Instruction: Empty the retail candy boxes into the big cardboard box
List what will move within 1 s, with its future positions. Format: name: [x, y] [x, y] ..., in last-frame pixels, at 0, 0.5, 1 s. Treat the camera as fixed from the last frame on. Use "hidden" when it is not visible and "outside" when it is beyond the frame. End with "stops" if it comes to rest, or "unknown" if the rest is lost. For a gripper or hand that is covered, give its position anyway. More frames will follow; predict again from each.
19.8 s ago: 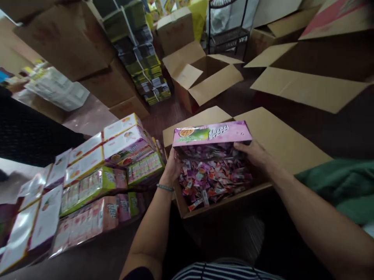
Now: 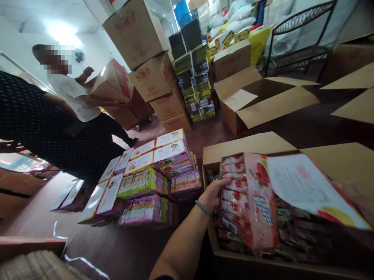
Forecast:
red-pink candy box: hidden [265, 185] [281, 186]

